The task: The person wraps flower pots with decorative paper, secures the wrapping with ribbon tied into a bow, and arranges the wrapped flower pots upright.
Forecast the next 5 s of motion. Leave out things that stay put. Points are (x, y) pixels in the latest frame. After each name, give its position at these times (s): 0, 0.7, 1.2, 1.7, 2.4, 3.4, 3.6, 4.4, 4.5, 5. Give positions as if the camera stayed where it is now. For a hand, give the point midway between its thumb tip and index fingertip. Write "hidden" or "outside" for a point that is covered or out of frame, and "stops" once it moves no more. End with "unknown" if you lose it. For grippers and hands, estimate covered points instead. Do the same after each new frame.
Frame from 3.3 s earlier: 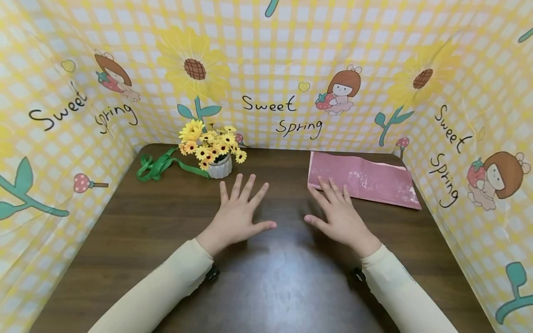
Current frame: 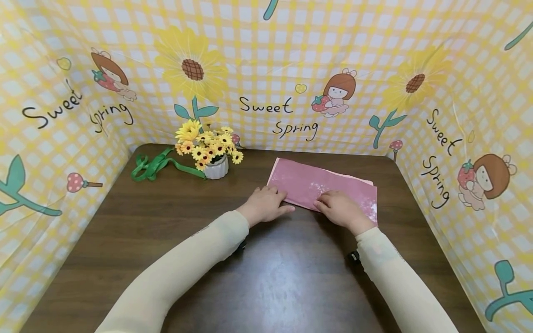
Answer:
pink wrapping paper: (322, 189) (317, 192) (311, 206) (310, 211) (312, 215) stops
left hand: (282, 200) (292, 212) (282, 212) (282, 212) (293, 216) (300, 210) (319, 205) (332, 203) (333, 201) (318, 181)
right hand: (307, 202) (302, 208) (305, 196) (305, 205) (306, 210) (332, 214) (332, 215) (334, 217) (334, 217) (327, 210)

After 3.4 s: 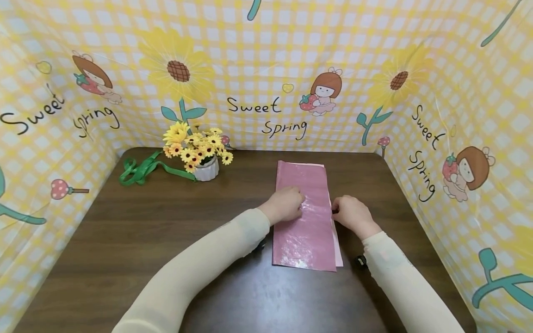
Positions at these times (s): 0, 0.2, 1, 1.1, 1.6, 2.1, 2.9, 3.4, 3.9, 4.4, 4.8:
pink wrapping paper: (304, 213) (304, 213) (305, 215) (305, 215) (305, 213) (285, 214) (284, 213) (285, 211) stops
left hand: (291, 208) (310, 203) (323, 201) (323, 198) (308, 179) (255, 171) (226, 199) (226, 198) (226, 200) (232, 202) (231, 203)

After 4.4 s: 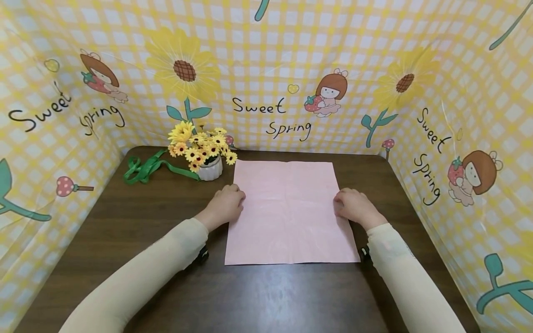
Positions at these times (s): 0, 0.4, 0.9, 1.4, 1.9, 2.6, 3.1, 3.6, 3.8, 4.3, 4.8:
white pot of yellow flowers: (203, 154) (203, 154) (203, 154) (203, 154) (204, 154) (229, 146) (278, 165) (291, 178) stops
left hand: (236, 202) (234, 203) (197, 174) (201, 162) (200, 160) (228, 153) (276, 172) (282, 185) (283, 186) (284, 190) (281, 194)

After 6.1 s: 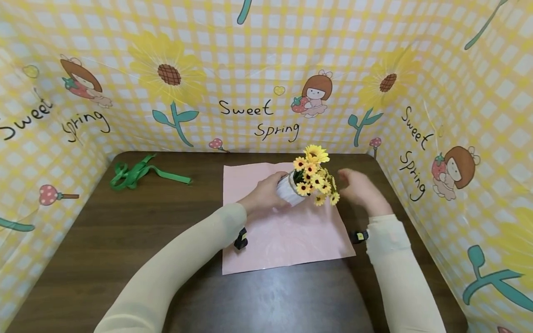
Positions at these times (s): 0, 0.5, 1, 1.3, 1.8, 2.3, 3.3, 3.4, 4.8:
white pot of yellow flowers: (306, 179) (306, 181) (313, 181) (316, 183) (319, 187) (319, 190) stops
left hand: (281, 189) (284, 189) (287, 189) (288, 189) (290, 189) (270, 192) (219, 195) (219, 194) (225, 200)
right hand: (327, 178) (277, 166) (286, 188) (288, 186) (289, 189) (295, 191) stops

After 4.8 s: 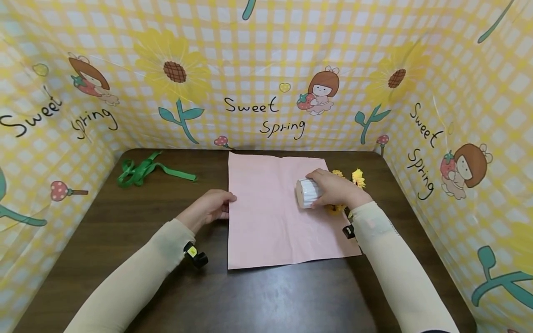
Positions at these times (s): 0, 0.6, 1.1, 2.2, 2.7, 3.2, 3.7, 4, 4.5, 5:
pink wrapping paper: (287, 210) (285, 209) (288, 207) (308, 204) (322, 200) (306, 202) (289, 203) (277, 206) (266, 207) (271, 203)
white pot of yellow flowers: (326, 191) (327, 192) (327, 192) (338, 198) (335, 195) (331, 191) (328, 188) (318, 188) (304, 188) (294, 183)
left hand: (230, 198) (230, 190) (241, 175) (313, 166) (311, 180) (297, 186) (281, 190) (270, 192) (259, 194) (259, 194)
right hand: (299, 191) (299, 191) (301, 191) (306, 181) unknown

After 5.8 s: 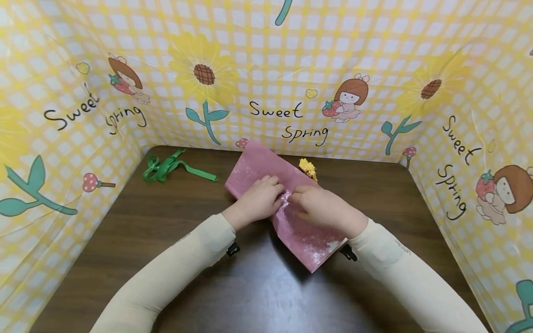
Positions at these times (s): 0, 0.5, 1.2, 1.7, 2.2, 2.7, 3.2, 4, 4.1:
white pot of yellow flowers: (306, 169) (297, 167) (290, 165) stops
left hand: (274, 195) (277, 195) (273, 192) (271, 191) (242, 170) (227, 185) (227, 196) (234, 178) (246, 185)
right hand: (285, 208) (287, 207) (273, 201) (277, 202) (277, 203) (272, 198) stops

